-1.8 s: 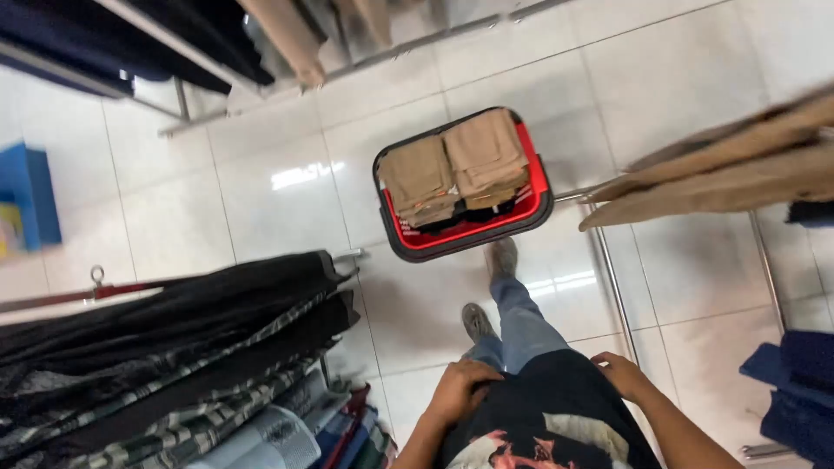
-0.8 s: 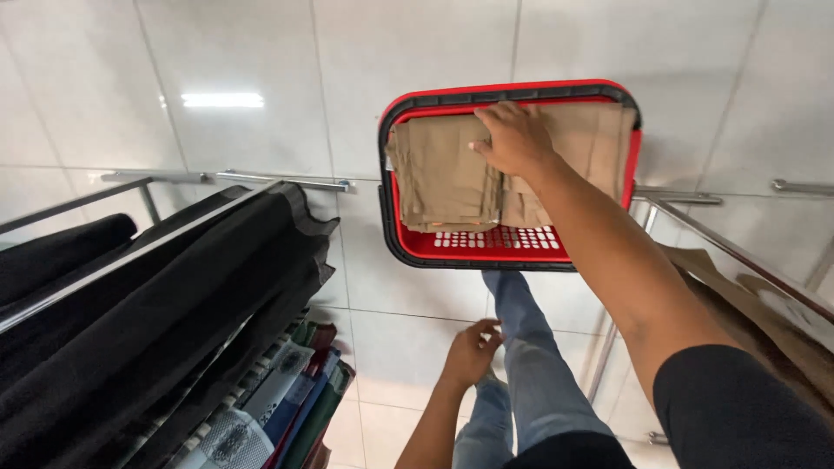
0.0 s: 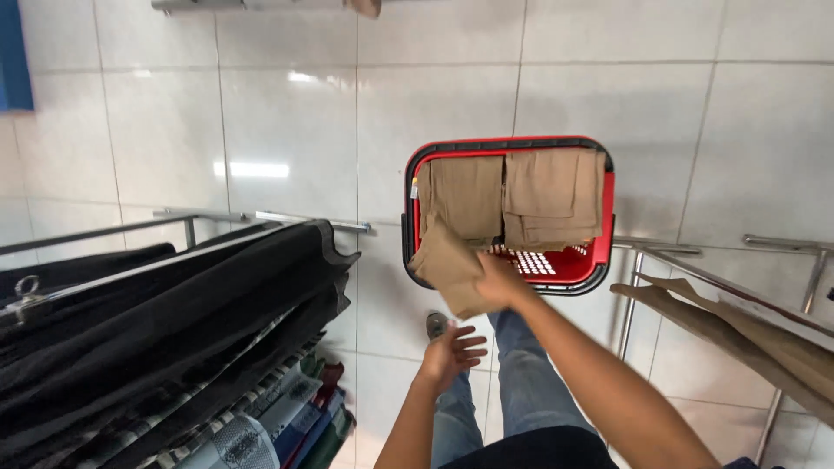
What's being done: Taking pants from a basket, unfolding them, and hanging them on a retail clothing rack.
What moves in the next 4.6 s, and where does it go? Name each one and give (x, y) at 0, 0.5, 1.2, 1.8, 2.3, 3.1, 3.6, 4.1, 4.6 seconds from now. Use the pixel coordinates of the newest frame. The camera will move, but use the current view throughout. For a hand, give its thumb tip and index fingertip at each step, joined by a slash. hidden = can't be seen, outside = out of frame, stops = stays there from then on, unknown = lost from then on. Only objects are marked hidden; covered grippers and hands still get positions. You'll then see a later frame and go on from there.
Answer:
khaki cargo pants with orange tag: (451, 267) (410, 392) outside (365, 465) outside outside outside outside outside
left hand: (450, 320)/(476, 329) (380, 425)/(397, 402) outside outside outside outside (192, 442)/(210, 407) outside/(230, 434) outside
right hand: (477, 280)/(469, 268) outside/(447, 459) outside outside outside outside outside outside outside

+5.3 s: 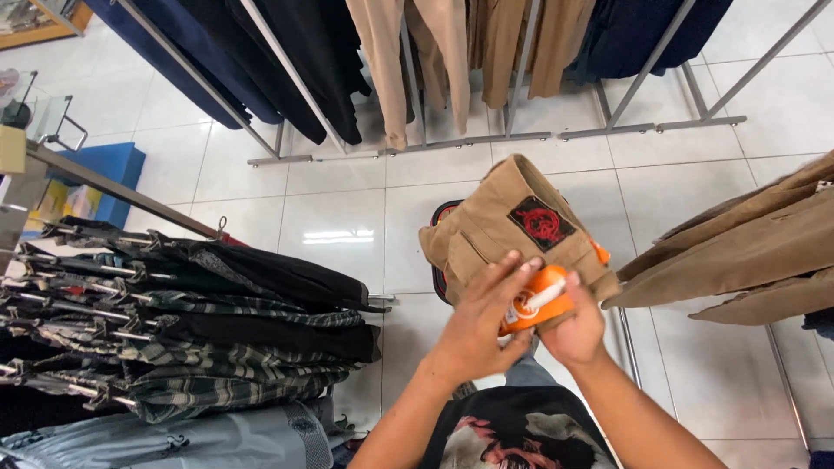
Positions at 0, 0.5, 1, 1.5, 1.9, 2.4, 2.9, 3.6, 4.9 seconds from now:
khaki cargo pants with orange tag: (508, 241) (524, 253) (505, 274) (520, 260) (537, 284) (545, 285) (519, 215) (509, 224) (513, 246)
left hand: (529, 330)/(530, 265) (497, 294)/(486, 251) (519, 309)/(484, 261) (427, 264)/(416, 258) (427, 293)/(430, 291) (445, 307)/(445, 303) (451, 197)/(453, 197) (454, 205)/(448, 199) unknown
right hand: (573, 273)/(535, 255) (581, 250)/(528, 239) (549, 293)/(505, 284) (616, 223)/(586, 234) (611, 267)/(597, 269) (618, 259)/(598, 267) (570, 170)/(562, 178) (537, 177)/(544, 169) outside

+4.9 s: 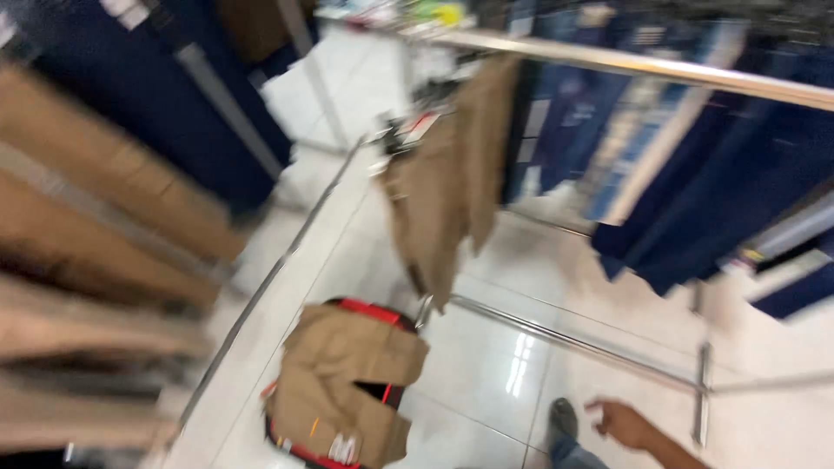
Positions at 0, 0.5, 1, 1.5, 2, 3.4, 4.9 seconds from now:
black clip hanger with metal hook: hidden hidden outside outside (772, 189) outside outside
right hand: (598, 422)/(581, 407) outside outside outside outside outside outside

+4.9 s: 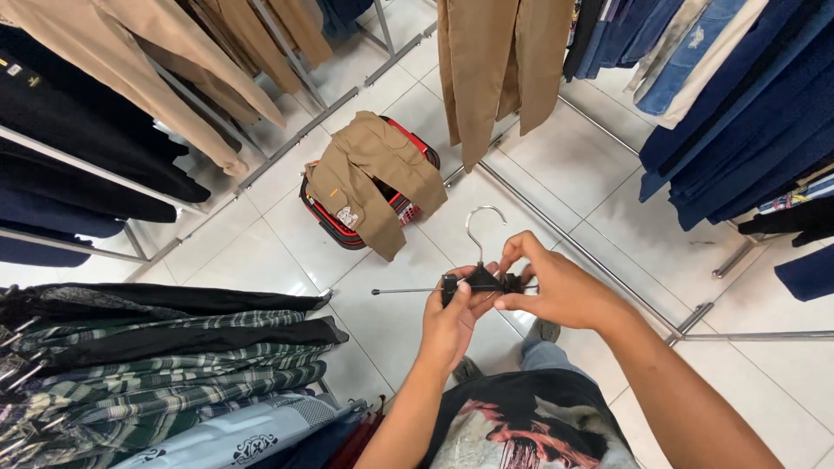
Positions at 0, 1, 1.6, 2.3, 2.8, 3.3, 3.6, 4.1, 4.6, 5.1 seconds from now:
khaki cargo pants with orange tag: (367, 176) (367, 176) (367, 176) (367, 176) (367, 176) (367, 176) (367, 176) (378, 182) (362, 166) (355, 162)
black clip hanger with metal hook: (481, 279) (536, 229) (532, 227) (447, 206) (414, 171) (380, 124) (375, 111) (372, 114) (370, 89) (414, 87)
left hand: (469, 283)/(475, 269) (516, 234)/(518, 217) (528, 238)/(510, 221) (430, 218)/(440, 213) (378, 249)/(374, 246) (352, 193)/(352, 190) (328, 177)/(332, 180) (314, 165)/(300, 167) (295, 163)/(296, 162) (279, 161)/(275, 161)
right hand: (501, 307)/(508, 262) (572, 223)/(558, 228) (565, 214)/(550, 215) (444, 226)/(420, 211) (400, 188)/(402, 178) (368, 131)/(379, 137) (368, 118)/(378, 122) (366, 122)/(372, 122) (362, 102)/(366, 98) (402, 99)/(407, 93)

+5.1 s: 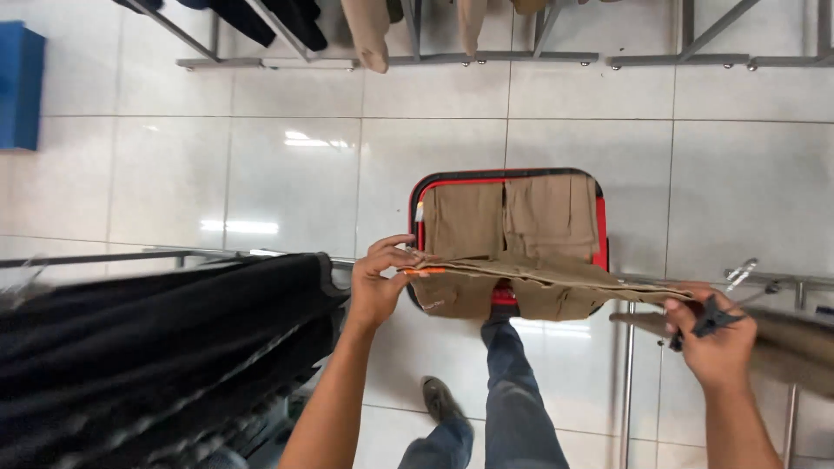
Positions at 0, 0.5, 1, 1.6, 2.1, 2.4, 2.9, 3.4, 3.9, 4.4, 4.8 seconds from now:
khaki cargo pants with orange tag: (515, 283) outside outside outside outside outside outside outside outside outside outside
black clip hanger with metal hook: (710, 317) outside outside outside outside outside outside outside outside outside outside
left hand: (423, 270)/(417, 267) outside outside outside outside outside outside outside outside outside outside
right hand: (671, 301)/(688, 304) outside outside outside outside outside outside outside outside outside outside

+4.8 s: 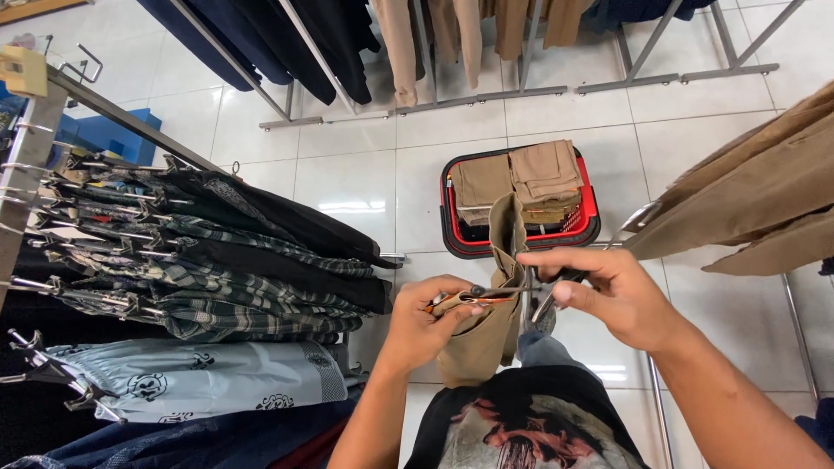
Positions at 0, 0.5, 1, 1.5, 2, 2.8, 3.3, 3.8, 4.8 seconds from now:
khaki cargo pants with orange tag: (489, 310) (495, 314) (498, 318) (491, 328) (487, 306) (489, 324) (468, 320) (384, 327) (512, 314)
black clip hanger with metal hook: (560, 279) (550, 273) (534, 286) (530, 289) (524, 314) (516, 298) (484, 293) (304, 307) (480, 262)
left hand: (478, 305)/(475, 296) (485, 305)/(482, 296) (491, 308)/(480, 298) (490, 312)/(478, 299) (497, 335)/(483, 328) (502, 341)/(480, 306) (441, 323)/(428, 306) (283, 351)/(277, 380) (456, 293)/(439, 279)
right hand: (553, 288)/(527, 263) (536, 283)/(531, 253) (512, 304)/(516, 278) (511, 322)/(509, 277) (510, 346)/(509, 304) (498, 327)/(486, 288) (562, 197)/(542, 181) (407, 241)/(395, 248) (540, 263)/(528, 271)

